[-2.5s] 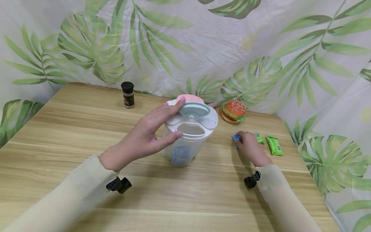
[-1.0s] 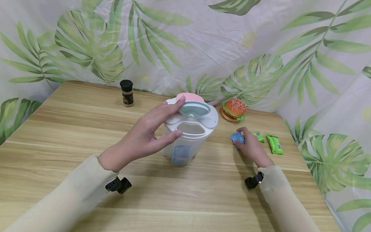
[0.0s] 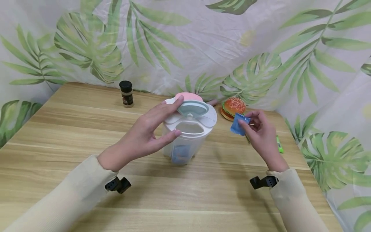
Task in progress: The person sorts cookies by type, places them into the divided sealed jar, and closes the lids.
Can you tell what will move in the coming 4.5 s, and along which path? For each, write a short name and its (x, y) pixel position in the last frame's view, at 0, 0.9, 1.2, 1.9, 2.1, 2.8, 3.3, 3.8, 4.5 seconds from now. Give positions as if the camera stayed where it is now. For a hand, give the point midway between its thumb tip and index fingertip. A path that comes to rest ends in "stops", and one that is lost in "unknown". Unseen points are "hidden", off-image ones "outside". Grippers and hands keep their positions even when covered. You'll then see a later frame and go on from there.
blue cookie packet: (239, 124) (208, 123) (194, 130) (189, 132) (185, 146) hidden hidden hidden hidden
right hand: (235, 119) (211, 125) (194, 134) (190, 139) (188, 139) (188, 136) (200, 109) (197, 110) (195, 113)

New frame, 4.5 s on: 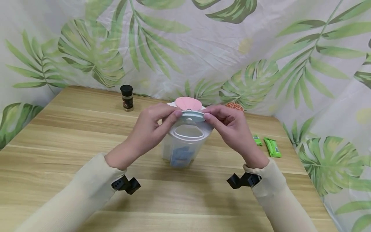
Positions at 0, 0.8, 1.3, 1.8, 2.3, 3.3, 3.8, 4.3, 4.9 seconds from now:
left hand: (175, 116) (176, 127) (175, 129) (175, 131) (177, 130) (157, 144) (156, 133) (157, 117) (161, 106)
right hand: (195, 117) (197, 133) (196, 136) (195, 138) (196, 133) (202, 115) (204, 119) (206, 132) (204, 144)

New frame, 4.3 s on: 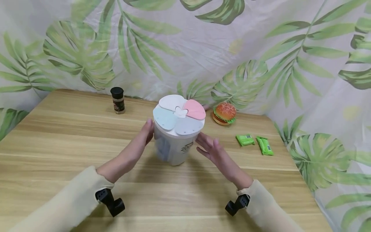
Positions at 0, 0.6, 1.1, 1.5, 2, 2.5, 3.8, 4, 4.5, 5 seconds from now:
left hand: (148, 119) (153, 108) (151, 107) (148, 100) (161, 125) (163, 129) (165, 126) (165, 124) (165, 119) (166, 120)
right hand: (199, 133) (196, 144) (196, 144) (198, 141) (188, 134) (184, 132) (187, 125) (187, 123) (188, 116) (188, 112)

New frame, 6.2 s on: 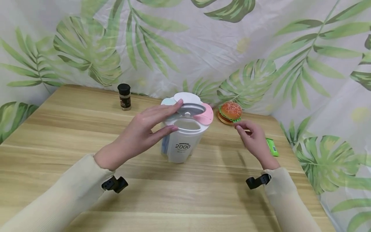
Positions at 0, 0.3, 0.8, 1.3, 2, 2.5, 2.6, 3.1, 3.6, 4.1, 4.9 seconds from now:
green cookie packet: (253, 140) (253, 140) (247, 139) (247, 139) (246, 139) (245, 137) (243, 135) (234, 137) (224, 129) (227, 112) (194, 116)
right hand: (228, 126) (237, 136) (237, 140) (237, 140) (236, 140) (235, 136) (234, 134) (230, 137) (219, 124) (222, 109) (192, 115)

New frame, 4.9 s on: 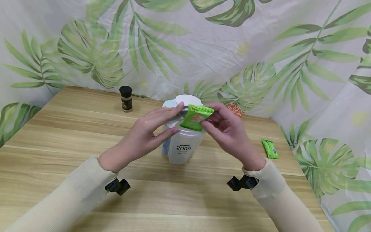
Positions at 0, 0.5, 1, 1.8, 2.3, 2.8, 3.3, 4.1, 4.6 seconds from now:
green cookie packet: (196, 117) (190, 123) (185, 125) (181, 154) stops
green cookie packet: (270, 149) (270, 149) (270, 149) (270, 149) (269, 149) (269, 148) (269, 149) (269, 151) (262, 134)
right hand: (193, 117) (188, 126) (186, 129) (214, 126) (246, 131) (264, 142) (265, 143) (262, 144) (255, 129)

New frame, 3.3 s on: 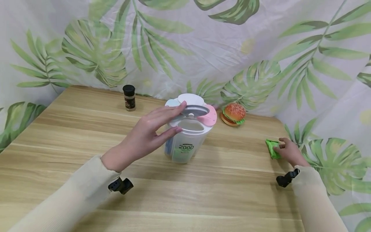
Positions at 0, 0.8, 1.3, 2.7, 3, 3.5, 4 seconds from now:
green cookie packet: (273, 149) (273, 151) (265, 133) (208, 117) (199, 120) (193, 126) (185, 148)
right hand: (269, 143) (266, 144) (259, 128) (210, 118) (199, 123) (191, 130) (192, 130)

